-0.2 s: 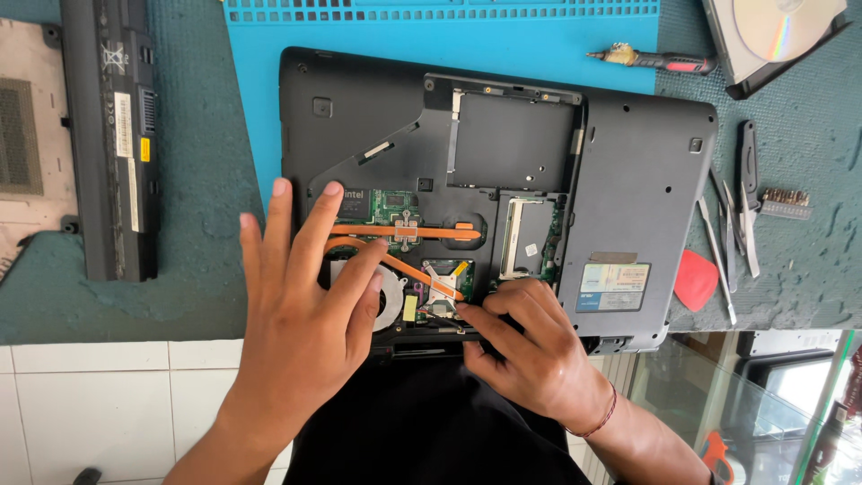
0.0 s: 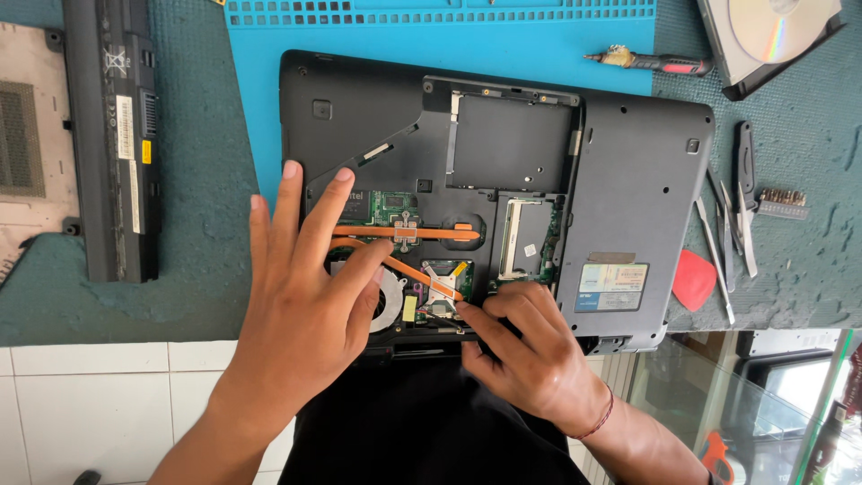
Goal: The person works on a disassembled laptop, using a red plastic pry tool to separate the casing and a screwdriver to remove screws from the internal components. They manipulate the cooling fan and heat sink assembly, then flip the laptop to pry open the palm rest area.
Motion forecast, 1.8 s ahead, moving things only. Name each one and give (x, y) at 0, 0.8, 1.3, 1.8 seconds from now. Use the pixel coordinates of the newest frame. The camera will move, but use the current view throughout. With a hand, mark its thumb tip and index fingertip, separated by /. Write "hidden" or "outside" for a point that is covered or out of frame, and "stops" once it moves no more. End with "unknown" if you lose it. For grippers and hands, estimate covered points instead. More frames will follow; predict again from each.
left hand: (364, 270)/(385, 249) (385, 273)/(382, 256) stops

